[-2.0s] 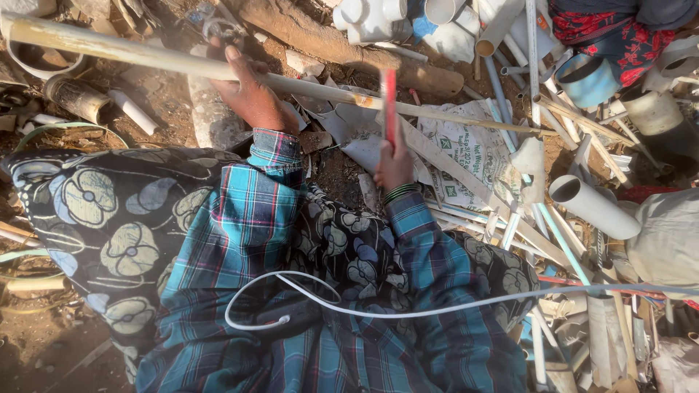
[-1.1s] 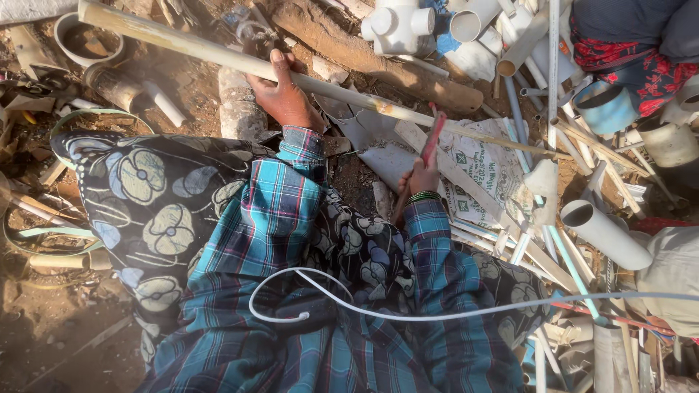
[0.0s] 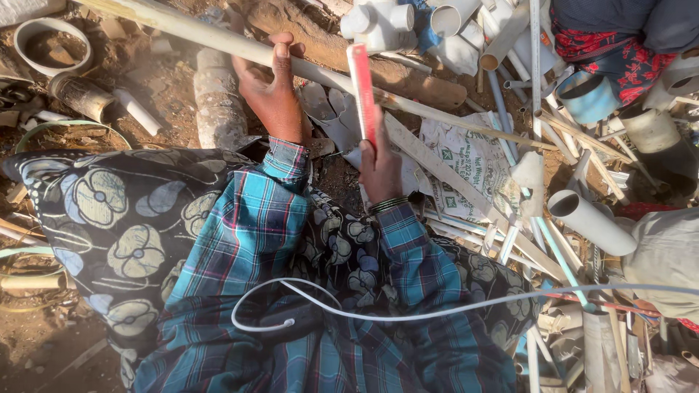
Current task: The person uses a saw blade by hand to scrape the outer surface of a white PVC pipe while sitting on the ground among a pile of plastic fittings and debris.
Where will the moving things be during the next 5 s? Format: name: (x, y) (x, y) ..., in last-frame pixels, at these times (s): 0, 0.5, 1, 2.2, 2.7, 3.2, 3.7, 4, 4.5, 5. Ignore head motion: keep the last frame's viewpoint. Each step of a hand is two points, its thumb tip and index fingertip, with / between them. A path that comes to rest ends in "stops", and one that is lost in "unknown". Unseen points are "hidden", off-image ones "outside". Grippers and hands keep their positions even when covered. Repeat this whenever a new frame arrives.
long white split PVC pipe: (306, 70) (307, 68) (308, 71) (313, 68) (317, 77) (326, 74) (330, 77) (320, 89) (323, 80) (326, 69)
red saw blade: (364, 96) (353, 92) (357, 92) (419, 109) (404, 104) (415, 108) (387, 109) (432, 128) (400, 125) (413, 119)
left hand: (282, 45)/(260, 32) (280, 42)/(259, 35) (287, 47)/(264, 37) (288, 43)/(270, 36) (292, 52)/(279, 43) (317, 60)/(290, 38) (316, 60)/(284, 45) (296, 65)/(262, 52) (301, 55)/(260, 44) (306, 50)/(243, 38)
right hand: (380, 141)/(401, 112) (366, 147)/(381, 115) (366, 143)/(379, 120) (408, 147)/(428, 121) (400, 147)/(415, 121) (415, 147)/(437, 122) (397, 155)/(415, 126) (419, 158)/(438, 136) (393, 168)/(410, 143) (409, 159)/(431, 135)

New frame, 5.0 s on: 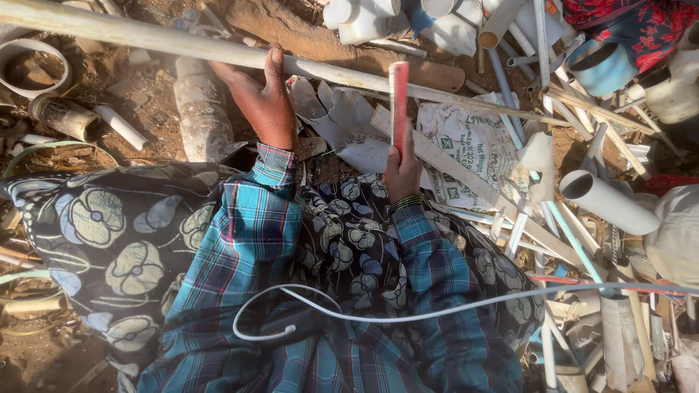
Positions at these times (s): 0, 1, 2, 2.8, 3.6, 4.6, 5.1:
long white split PVC pipe: (299, 67) (294, 86) (297, 99) (301, 97) (316, 100) (311, 108) (296, 109)
red saw blade: (399, 107) (378, 114) (435, 132) (380, 129) (359, 115) (374, 130) (378, 131)
left hand: (276, 49)/(210, 45) (250, 66)/(230, 58) (236, 71)/(227, 65) (242, 71)/(231, 67) (251, 63)/(252, 52) (294, 86)/(304, 91) (295, 96)/(312, 100)
right hand: (399, 149)/(419, 122) (384, 150)/(400, 123) (426, 156)/(443, 136) (382, 159)/(395, 133) (364, 160)/(379, 128) (378, 179)/(398, 149) (384, 177)/(402, 144)

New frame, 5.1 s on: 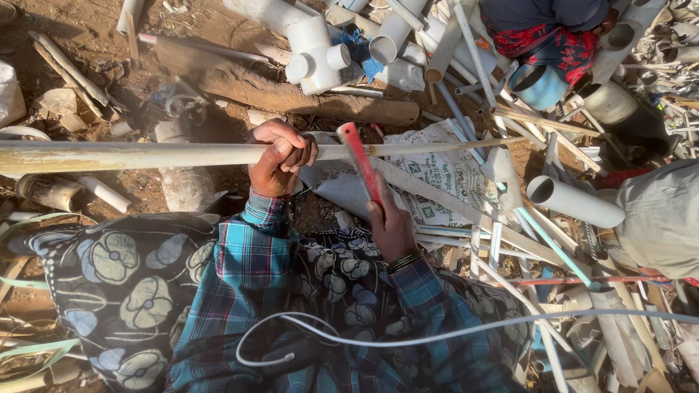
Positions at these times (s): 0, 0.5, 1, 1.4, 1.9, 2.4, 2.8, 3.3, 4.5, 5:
long white split PVC pipe: (284, 153) (286, 151) (281, 151) (313, 154) (338, 142) (315, 131) (288, 139) (302, 129) (296, 126) (298, 122)
red saw blade: (362, 164) (412, 154) (426, 148) (452, 149) (444, 153) (426, 143) (432, 157) (429, 150) (381, 142) (404, 150)
left hand: (282, 143)/(296, 144) (273, 134)/(285, 134) (168, 123)/(193, 120) (174, 145)/(212, 153) (223, 100)/(262, 105) (193, 79)/(237, 87) (108, 105)/(163, 128) (151, 80)/(183, 108) (92, 82)/(152, 98) (163, 67)/(189, 70)
right hand: (373, 204)/(385, 173) (412, 185)/(425, 163) (416, 173)/(426, 150) (441, 173)/(457, 147) (430, 179)/(445, 155) (415, 163)/(424, 143) (425, 177)/(440, 159) (417, 175)/(435, 154) (386, 180)/(401, 157) (400, 181)/(414, 162)

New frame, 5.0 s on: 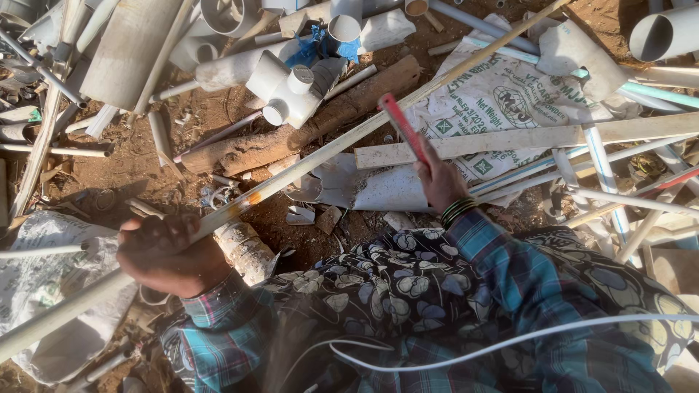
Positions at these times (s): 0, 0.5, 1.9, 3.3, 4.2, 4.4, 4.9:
long white split PVC pipe: (260, 193) (259, 193) (242, 198) (244, 201) (249, 193) (247, 196) (243, 186)
red saw blade: (404, 129) (435, 117) (377, 134) (316, 180) (339, 172) (439, 114) (440, 101)
left hand: (127, 237)/(139, 229) (118, 231)/(133, 231) (101, 249)/(120, 271) (109, 241)/(133, 235) (106, 233)/(127, 234) (105, 233)/(126, 233) (114, 229)/(130, 212)
right hand: (420, 162)/(424, 133) (442, 146)/(448, 116) (398, 169)/(398, 138) (364, 202)/(358, 169) (378, 196)/(373, 163) (432, 139)/(442, 112) (442, 137)/(450, 112)

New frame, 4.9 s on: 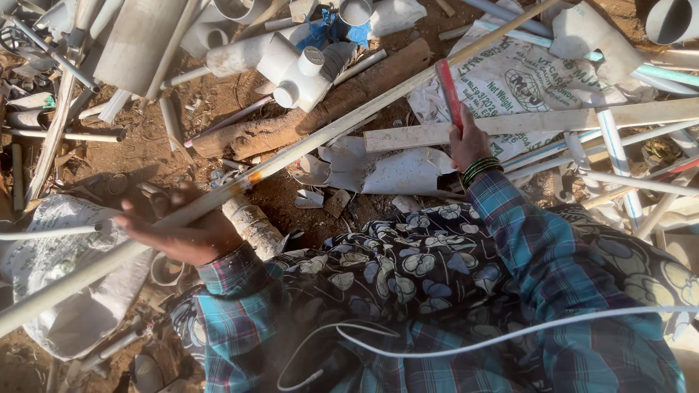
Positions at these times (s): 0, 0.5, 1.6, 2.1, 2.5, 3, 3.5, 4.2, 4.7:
long white split PVC pipe: (256, 177) (259, 192) (272, 187) (270, 176) (264, 183) (260, 190) (266, 192) (271, 183) (268, 181)
red saw blade: (450, 95) (441, 103) (356, 160) (434, 107) (409, 121) (417, 121) (447, 105) (344, 165) (357, 156)
left hand: (133, 215)/(147, 199) (175, 214)/(197, 238) (160, 240)/(194, 229) (111, 229)/(145, 231) (143, 218)/(166, 209) (161, 211)/(177, 203) (156, 244)/(192, 237) (167, 217)/(201, 214) (170, 203)/(190, 196)
right hand: (452, 131)/(460, 107) (439, 133)/(448, 138) (390, 193)/(401, 189) (442, 146)/(451, 151) (425, 148)/(429, 153) (427, 147)/(431, 151) (446, 136)/(452, 145) (386, 189)/(391, 188) (384, 185)/(390, 184)

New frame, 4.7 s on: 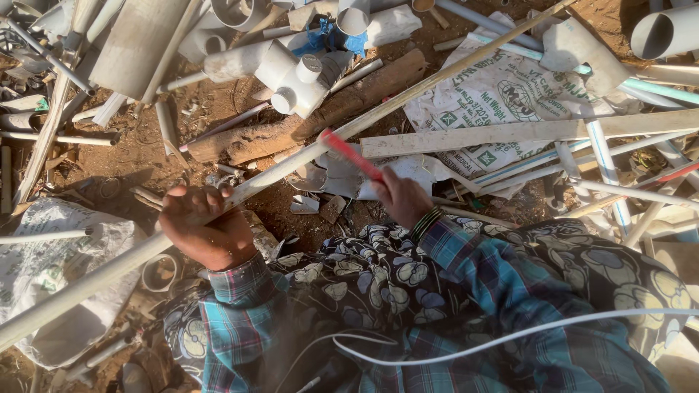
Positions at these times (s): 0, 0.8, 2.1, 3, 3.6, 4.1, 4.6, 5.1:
long white split PVC pipe: (262, 181) (265, 183) (272, 203) (262, 196) (261, 200) (256, 190) (259, 181) (258, 180)
red saw blade: (352, 156) (332, 171) (371, 151) (385, 132) (365, 154) (398, 118) (439, 109) (443, 106)
left hand: (161, 203)/(183, 196) (168, 206)/(183, 203) (179, 266)/(219, 265) (117, 285)/(160, 257) (120, 295)/(168, 273) (131, 232)/(160, 215) (134, 216)/(159, 201) (137, 217)/(162, 202)
right hand: (378, 185)/(384, 185) (372, 188)/(376, 184) (404, 192)/(405, 196) (403, 169)/(409, 167) (398, 186)/(404, 186) (409, 151)/(417, 149) (436, 136)/(442, 143) (440, 136)/(447, 135)

